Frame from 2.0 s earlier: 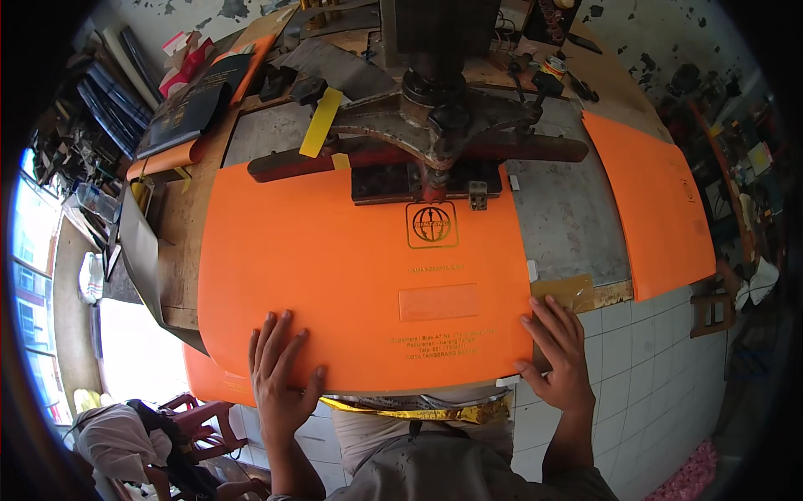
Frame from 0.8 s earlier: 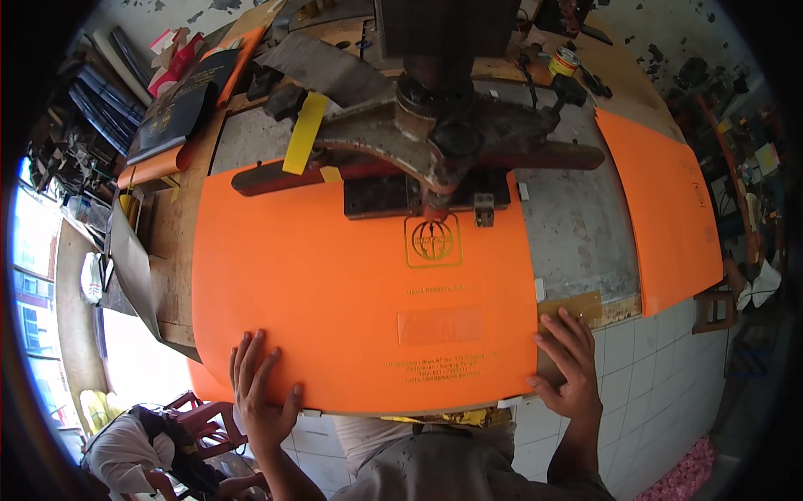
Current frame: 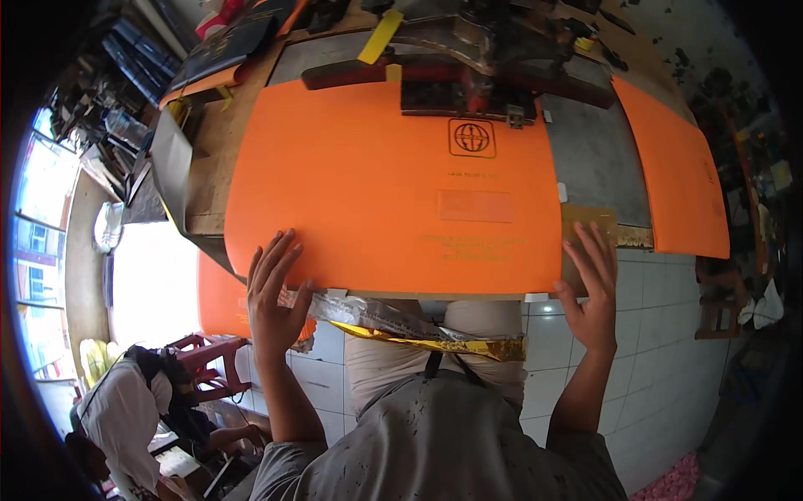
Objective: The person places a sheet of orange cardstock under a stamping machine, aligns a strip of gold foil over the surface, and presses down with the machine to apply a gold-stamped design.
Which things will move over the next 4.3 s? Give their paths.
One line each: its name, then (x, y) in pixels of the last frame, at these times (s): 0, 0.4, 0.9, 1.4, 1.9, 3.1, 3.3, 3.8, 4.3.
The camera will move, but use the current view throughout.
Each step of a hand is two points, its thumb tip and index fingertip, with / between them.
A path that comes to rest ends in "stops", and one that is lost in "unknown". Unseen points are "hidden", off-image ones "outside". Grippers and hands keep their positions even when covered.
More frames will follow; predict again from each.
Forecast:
long gold foil strip: (351, 317) (323, 302) (276, 379) (404, 282) (428, 201) (527, 116) stops
left hand: (305, 281)/(297, 250) (259, 278)/(224, 283) (192, 323)/(166, 309) (281, 228)/(252, 174) (275, 162)/(264, 128) (295, 115)/(299, 89) (294, 113)/(301, 91) (298, 113)/(308, 93) (305, 112)/(313, 84)
right hand: (559, 280)/(566, 248) (434, 353)/(436, 327) (459, 396)/(465, 379) (660, 359)/(661, 344) (666, 285)/(667, 292) (677, 140)/(685, 147) stops

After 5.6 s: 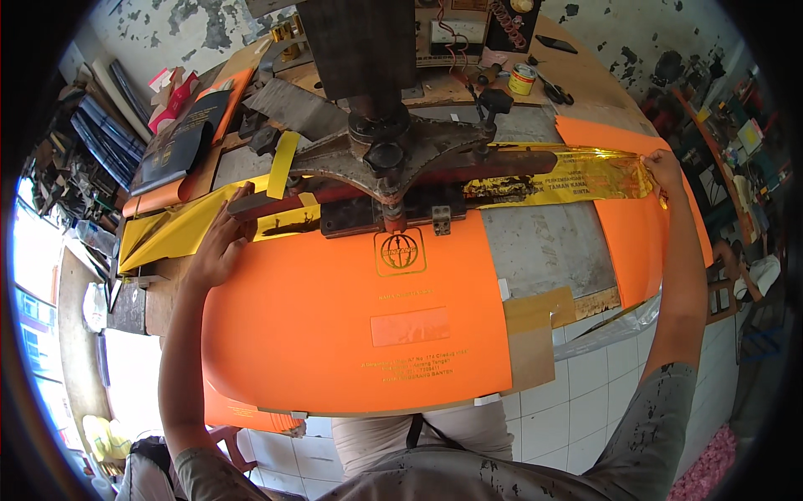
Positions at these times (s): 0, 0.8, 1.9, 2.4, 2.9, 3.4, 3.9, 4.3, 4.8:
long gold foil strip: (469, 192) (306, 217) (286, 222) (278, 246) (284, 335) (293, 421) (300, 390) (298, 388) (312, 388)
left hand: (242, 241)/(248, 228) (247, 461)/(278, 430) (393, 403)/(397, 393) (392, 404)/(396, 393) (422, 444)/(428, 422) (482, 449)/(488, 403) (462, 433)/(480, 410) (458, 431)/(486, 422) (455, 451)/(482, 444)
right hand: (641, 157)/(649, 163) (567, 268)/(573, 250) (532, 219)/(534, 195) (557, 222)/(558, 196) (582, 318)/(584, 285) (530, 474)/(542, 442) (518, 451)/(542, 440) (500, 441)/(520, 411) (546, 434)/(551, 427)

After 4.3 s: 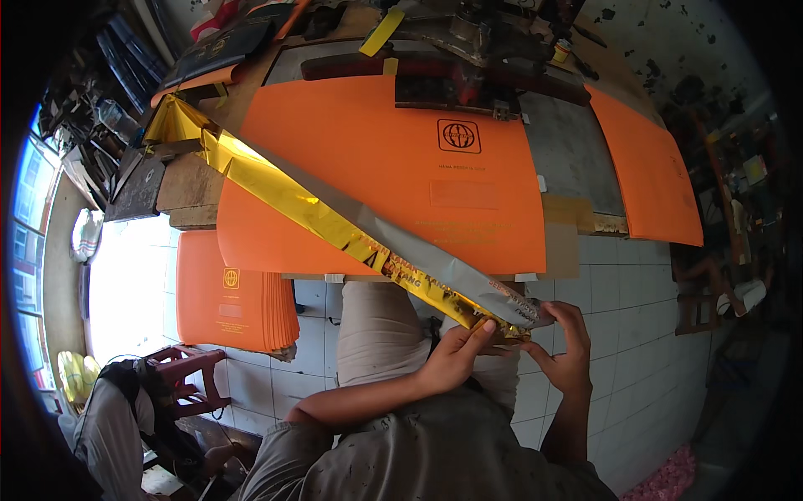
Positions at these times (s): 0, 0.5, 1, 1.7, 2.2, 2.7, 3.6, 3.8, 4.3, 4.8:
long gold foil strip: (351, 228) (362, 236) (366, 234) (366, 233) (319, 243) (203, 300) (291, 309) stops
left hand: (487, 323)/(510, 323) (487, 341)/(506, 344) (489, 345)/(511, 354) (490, 341)/(508, 348) (396, 363)/(407, 341) (192, 379)/(181, 347) (211, 301)/(187, 287) (245, 276)/(228, 255) (231, 258)/(221, 245) (221, 256)/(224, 242)
right hand: (523, 345)/(547, 306) (569, 336)/(571, 333) (580, 309)/(573, 321) (578, 303)/(571, 312) (493, 373)/(493, 351) (562, 282)/(567, 275) (537, 271)/(556, 244) (522, 264)/(549, 233) (520, 253)/(547, 227) (518, 254)/(539, 228)

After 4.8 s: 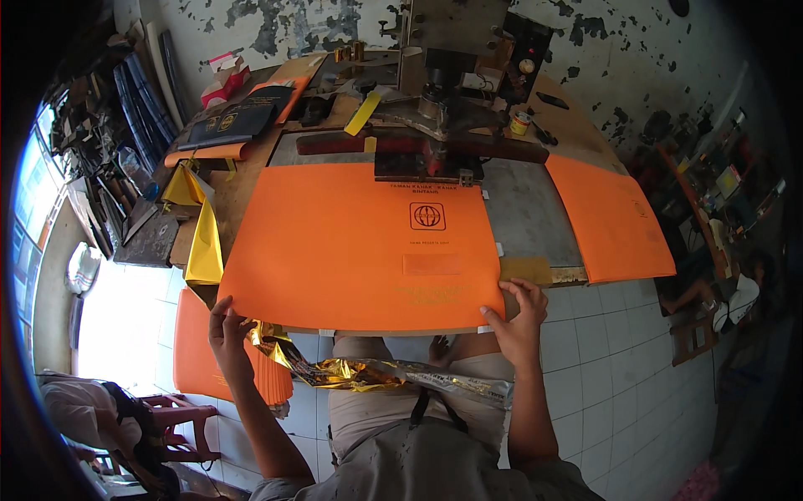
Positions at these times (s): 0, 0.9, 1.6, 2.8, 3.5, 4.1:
orange cardstock sheet with gold print: (364, 248) (362, 236) (363, 230) (367, 301) (361, 299) (358, 298)
left hand: (229, 311)/(232, 301) (195, 278)/(194, 252) (184, 274)/(185, 248) (167, 368)/(179, 366) (392, 326)/(388, 291) (417, 317)/(407, 280)
right hand: (485, 312)/(501, 288) (455, 322)/(454, 299) (499, 267)/(490, 254) (490, 398)/(488, 381) (454, 345)/(454, 306) (447, 339)/(453, 297)

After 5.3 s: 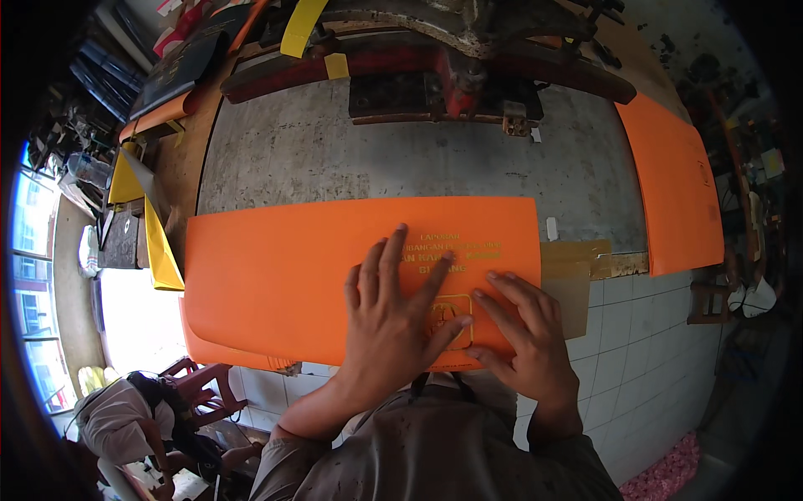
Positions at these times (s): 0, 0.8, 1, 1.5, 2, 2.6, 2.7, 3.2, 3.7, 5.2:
orange cardstock sheet with gold print: (345, 296) (349, 299) (348, 302) (351, 298) (359, 299) (352, 298) (351, 300) (359, 301) (381, 304) (369, 318)
left hand: (463, 318)/(443, 258) (470, 336)/(461, 276) (435, 306)/(408, 246) (470, 324)/(460, 267) (324, 307)/(301, 267) (228, 301)/(199, 284) (229, 302)/(199, 285) (208, 303)/(194, 289) (184, 316)/(175, 296) (160, 347)/(147, 326)
right hand: (468, 352)/(479, 296) (469, 348)/(480, 292) (470, 348)/(482, 292) (470, 345)/(482, 291) (469, 345)/(481, 290) (481, 330)/(505, 280) (497, 316)/(528, 269) (528, 299)/(540, 275) (590, 327)/(596, 322) (603, 332)/(611, 320)

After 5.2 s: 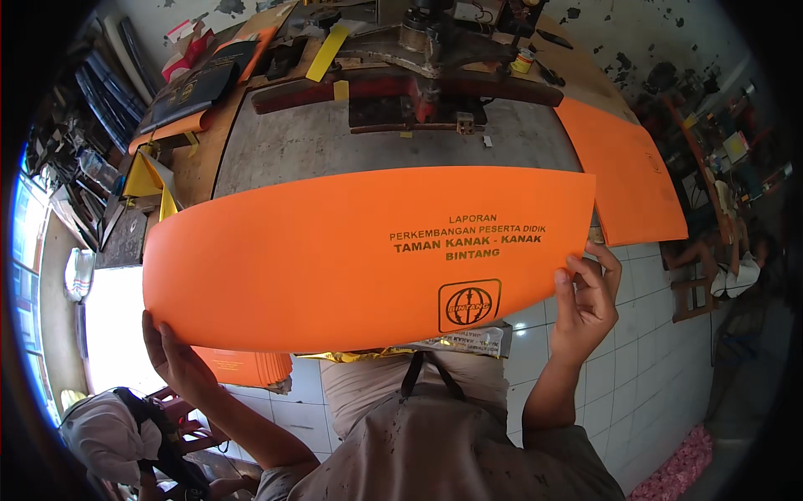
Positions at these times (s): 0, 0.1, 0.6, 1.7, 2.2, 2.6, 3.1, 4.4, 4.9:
orange cardstock sheet with gold print: (364, 269) (363, 270) (358, 279) (374, 281) (379, 282) (386, 282) (348, 284) (343, 285) (338, 283)
left hand: (160, 329)/(148, 310) (154, 337)/(142, 317) (145, 353)/(129, 333) (160, 326)/(150, 304) (166, 321)/(156, 300) (171, 315)/(162, 295) (193, 298)/(174, 284) (408, 274)/(397, 242) (432, 278)/(417, 233)
right hand: (561, 273)/(566, 261) (563, 271)/(567, 260) (566, 271)/(569, 259) (569, 283)/(576, 264) (571, 286)/(579, 269) (580, 293)/(588, 276) (507, 266)/(508, 251) (492, 268)/(490, 251) (491, 259)/(490, 240)

